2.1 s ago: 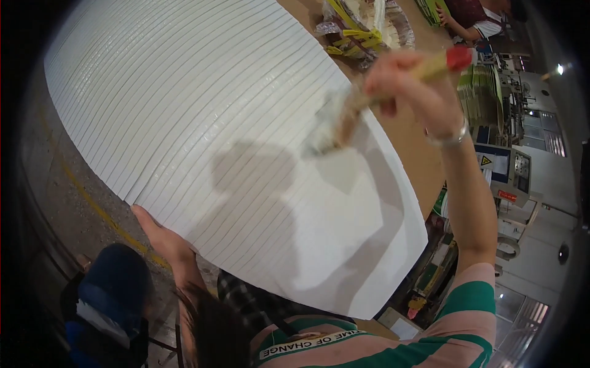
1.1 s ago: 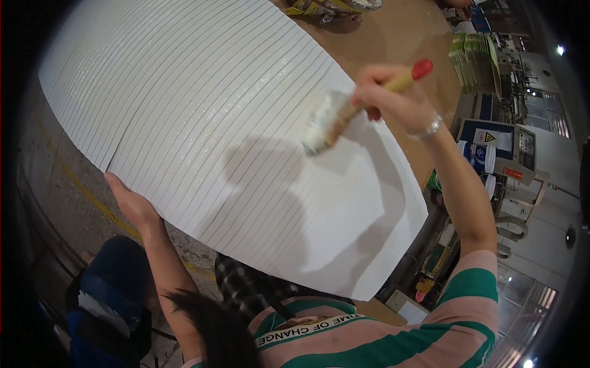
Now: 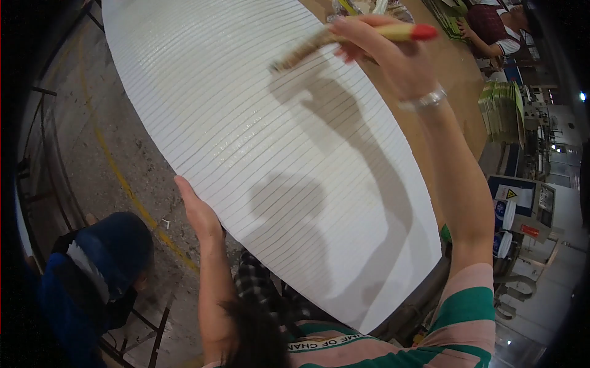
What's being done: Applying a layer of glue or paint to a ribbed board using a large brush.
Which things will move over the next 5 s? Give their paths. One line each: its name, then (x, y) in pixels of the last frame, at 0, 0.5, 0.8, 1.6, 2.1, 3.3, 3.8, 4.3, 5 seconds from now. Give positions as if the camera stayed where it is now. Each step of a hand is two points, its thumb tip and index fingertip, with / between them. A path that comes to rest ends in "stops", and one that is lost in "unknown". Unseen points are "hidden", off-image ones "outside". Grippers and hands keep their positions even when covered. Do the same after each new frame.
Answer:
wide wooden brush with red-tipped handle: (343, 35) (349, 56) (385, 96) (423, 200) (355, 152) (354, 92) (350, 102) (361, 142) (384, 156)
left hand: (174, 179)/(190, 166) (174, 184)/(191, 169) (174, 185)/(189, 174) (173, 179)/(185, 164) (198, 175)/(212, 166) (214, 150)/(233, 154) (217, 150)/(233, 155) (202, 160)/(219, 157) (191, 163)/(209, 157)
right hand: (345, 24)/(337, 36) (362, 33)/(350, 48) (396, 70)/(388, 88) (424, 179)/(423, 192) (362, 145)/(365, 157) (386, 59)/(388, 78) (388, 64)/(389, 85) (391, 125)/(382, 133) (414, 147)/(405, 154)

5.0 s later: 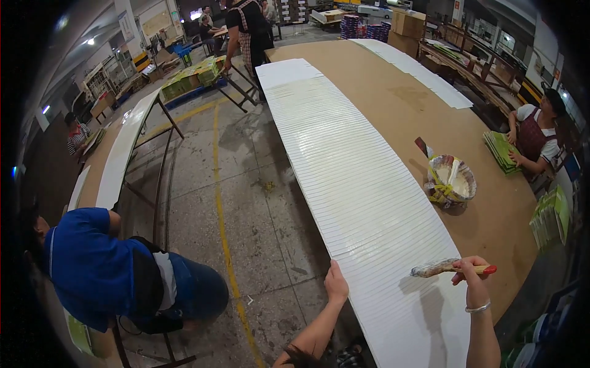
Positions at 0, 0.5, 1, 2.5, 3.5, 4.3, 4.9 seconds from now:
wide wooden brush with red-tipped handle: (450, 267) (443, 263) (403, 235) (380, 239) (396, 266) (414, 290) (435, 274)
left hand: (333, 261)/(340, 263) (332, 260)/(342, 262) (333, 261)/(345, 258) (339, 259)/(353, 262) (335, 256)/(348, 261) (331, 256)/(342, 257) (327, 260)/(339, 257)
right hand: (464, 260)/(461, 265) (458, 257)/(452, 261) (410, 234)/(407, 233) (384, 237)/(390, 239) (396, 273)/(403, 274) (421, 286)/(428, 289) (432, 276)/(440, 278)

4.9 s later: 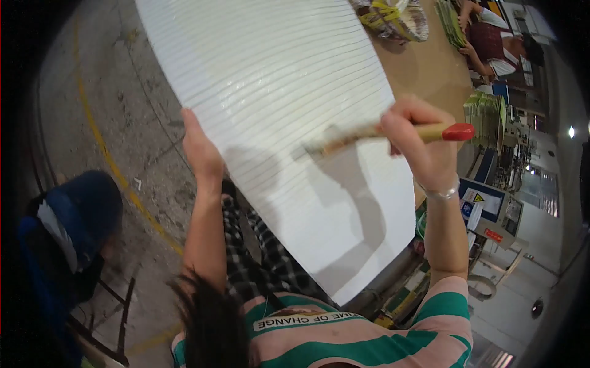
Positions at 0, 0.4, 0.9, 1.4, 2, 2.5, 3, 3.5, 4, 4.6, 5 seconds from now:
wide wooden brush with red-tipped handle: (376, 132) (378, 67) (360, 26) (346, 6) (365, 32) (468, 129) (431, 16) (429, 23) (436, 30) (465, 96) (414, 195)
left hand: (180, 111)/(204, 99) (185, 116)/(205, 105) (176, 127)/(201, 112) (184, 123)/(207, 109) (187, 115)/(204, 104) (165, 114)/(165, 106) (171, 133)/(180, 122) (180, 129)/(188, 107) (174, 136)/(192, 118) (154, 103)/(171, 87) (217, 173)/(228, 148)
right hand: (371, 134)/(385, 140) (388, 83)/(393, 94) (381, 16)/(375, 22) outside/(349, 14) (353, 12)/(368, 32) (497, 121)/(476, 120) (454, 5)/(441, 12) (453, 18)/(436, 21) (466, 32)/(447, 30) (498, 124)/(481, 108) (452, 185)/(434, 187)

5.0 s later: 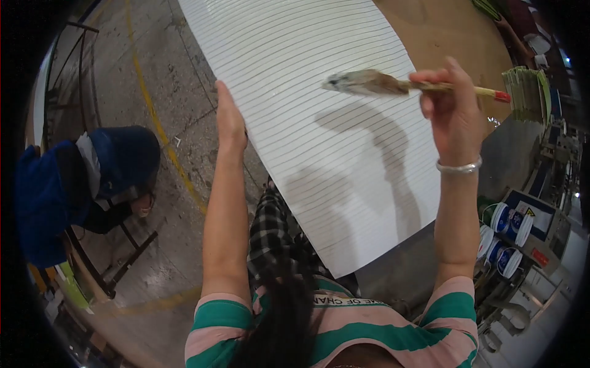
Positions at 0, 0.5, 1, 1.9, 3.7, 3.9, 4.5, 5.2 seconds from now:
wide wooden brush with red-tipped handle: (410, 86) (395, 181) (384, 152) (304, 41) (302, 90) (328, 149) (330, 135) (377, 173)
left hand: (217, 81)/(238, 74) (228, 79)/(248, 75) (231, 80)/(254, 77) (239, 81)/(266, 79) (233, 79)/(256, 77) (233, 70)/(259, 72) (232, 73)/(258, 70) (231, 79)/(254, 78)
right hand: (456, 67)/(434, 72) (398, 168)/(395, 169) (383, 137)/(386, 143) (312, 40)/(327, 49) (309, 103)/(323, 101) (326, 146)/(341, 144) (333, 146)/(340, 142) (377, 179)/(385, 182)

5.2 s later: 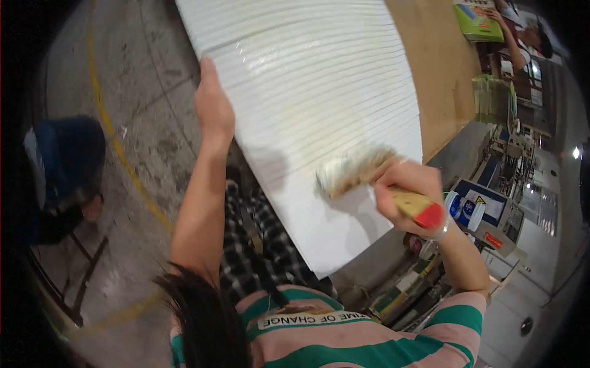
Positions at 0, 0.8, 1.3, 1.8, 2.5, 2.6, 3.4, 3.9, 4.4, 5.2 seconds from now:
wide wooden brush with red-tipped handle: (380, 182) (399, 118) (391, 10) (340, 14) (421, 106) (424, 53) (429, 59) (413, 39) (425, 112) (446, 87)
left hand: (204, 58)/(227, 59) (193, 71)/(214, 67) (207, 73)/(236, 71) (207, 72)/(235, 66) (190, 71)/(202, 68) (190, 68)/(201, 67) (178, 78)/(185, 74) unknown
right hand: (379, 188)/(388, 192) (405, 102)/(411, 113) (408, 3)/(409, 20) outside/(346, 5) (428, 100)/(430, 111) (438, 53)/(434, 61) (442, 52)/(437, 59) (424, 32)/(417, 41) (430, 108)/(431, 117) (461, 93)/(447, 86)

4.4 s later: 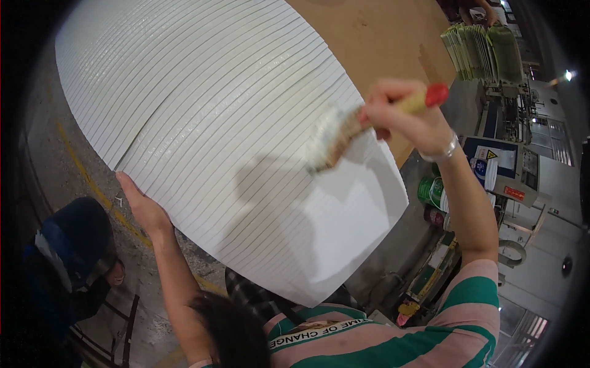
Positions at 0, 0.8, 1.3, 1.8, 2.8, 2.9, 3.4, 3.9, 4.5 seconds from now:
wide wooden brush with red-tipped handle: (367, 118) (377, 77) (342, 40) (317, 24) (360, 65) (346, 58) (375, 132) (381, 168) (337, 126)
right hand: (371, 110)/(379, 120) (403, 77)/(381, 73) (363, 21)/(344, 28) outside/(321, 14) (372, 37)/(366, 58) (366, 26)/(358, 48) (381, 111)/(378, 124) (380, 154)/(385, 166) (346, 145)/(352, 145)

